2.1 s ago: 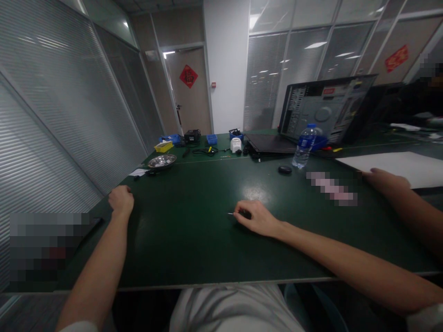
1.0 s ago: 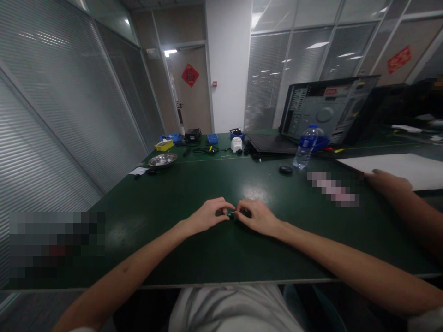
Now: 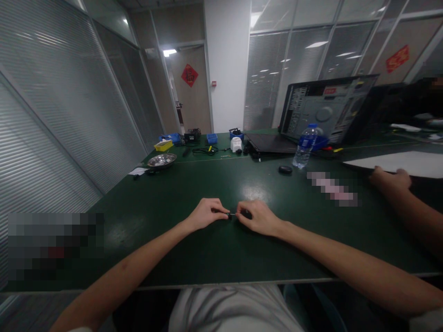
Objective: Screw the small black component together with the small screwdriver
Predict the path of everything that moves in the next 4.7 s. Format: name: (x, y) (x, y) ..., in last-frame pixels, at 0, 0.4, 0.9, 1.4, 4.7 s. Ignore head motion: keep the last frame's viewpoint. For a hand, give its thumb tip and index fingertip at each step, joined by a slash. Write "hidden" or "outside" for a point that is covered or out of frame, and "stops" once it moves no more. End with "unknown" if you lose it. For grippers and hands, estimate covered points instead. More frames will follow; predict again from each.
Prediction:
left hand: (229, 218)/(232, 214) (232, 220)/(233, 217) (232, 218)/(234, 215) (225, 212)/(227, 208) (143, 187)/(144, 186)
right hand: (240, 217)/(239, 217) (236, 218)/(236, 219) (236, 216)/(236, 217) (236, 217)/(236, 217) (284, 231)/(268, 218)

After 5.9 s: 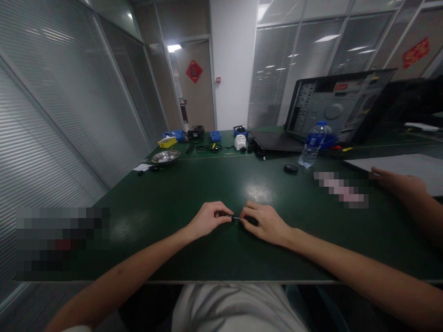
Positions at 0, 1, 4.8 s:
left hand: (232, 220)/(235, 217) (237, 224)/(241, 222) (130, 187)/(134, 184)

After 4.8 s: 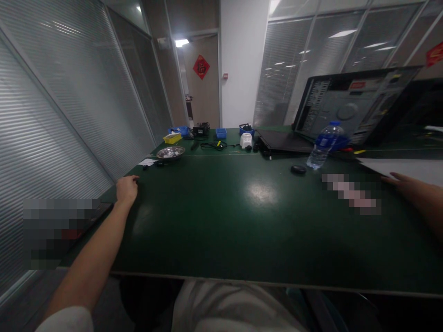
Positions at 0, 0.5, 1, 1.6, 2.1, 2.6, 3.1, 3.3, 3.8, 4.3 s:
small black component: hidden hidden hidden (242, 216) (237, 216) (238, 219) (240, 220) (235, 221) (236, 221) (230, 209)
left hand: (136, 180)/(140, 178) (137, 180)/(139, 177) (162, 181)/(160, 179) (241, 219)/(247, 212) (238, 218)/(240, 215) (239, 221)/(241, 218) (240, 221)/(242, 219) (236, 212)/(238, 212) (233, 220)/(243, 217) (230, 212)/(230, 209)

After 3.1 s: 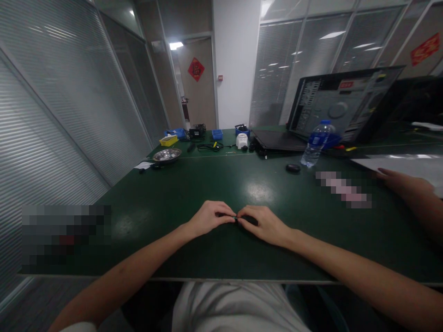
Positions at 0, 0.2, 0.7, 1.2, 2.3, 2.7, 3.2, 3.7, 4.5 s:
small black component: (235, 219) (231, 221) (232, 220) (226, 209) (143, 182) hidden hidden hidden hidden
small black component: hidden hidden hidden hidden hidden hidden hidden (180, 188) (232, 216)
left hand: (235, 221)/(238, 219) (232, 212)/(234, 211) (228, 220)/(238, 217) (226, 212)/(226, 209) (144, 184)/(144, 183) (144, 184)/(143, 183) (143, 184)/(143, 186) (178, 190)/(180, 189) (230, 218)/(234, 216)

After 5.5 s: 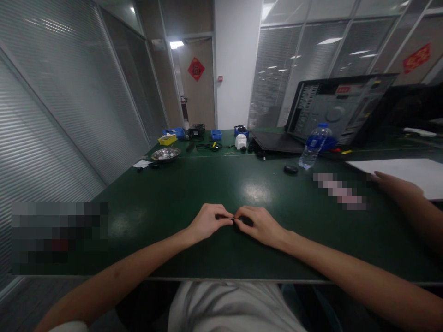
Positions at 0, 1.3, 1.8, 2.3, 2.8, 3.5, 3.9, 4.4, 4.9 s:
small black component: (234, 220) (231, 224) (236, 221) (227, 213) (167, 181) hidden hidden hidden hidden
small black component: hidden hidden hidden hidden hidden hidden hidden (151, 181) (225, 214)
left hand: (234, 223)/(236, 221) (228, 213)/(232, 212) (234, 226)/(235, 217) (225, 216)/(230, 212) (167, 181)/(169, 180) (146, 181)/(148, 180) (146, 181)/(145, 182) (150, 182)/(151, 181) (221, 214)/(221, 212)

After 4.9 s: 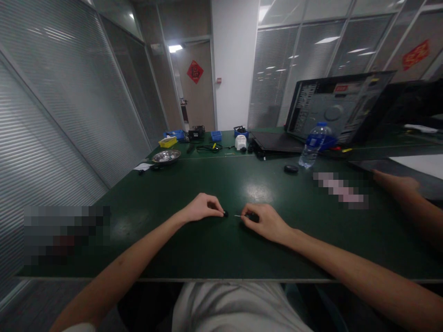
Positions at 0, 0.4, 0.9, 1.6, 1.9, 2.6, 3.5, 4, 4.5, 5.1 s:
small black component: (226, 214) (233, 218) (233, 219) (235, 220) (235, 217) (234, 219) (162, 180) hidden hidden hidden
left hand: (222, 215)/(222, 212) (232, 221)/(234, 215) (232, 221)/(234, 216) (235, 222)/(237, 218) (233, 218)/(235, 215) (232, 221)/(235, 216) (161, 182)/(164, 181) (138, 184)/(138, 184) unknown

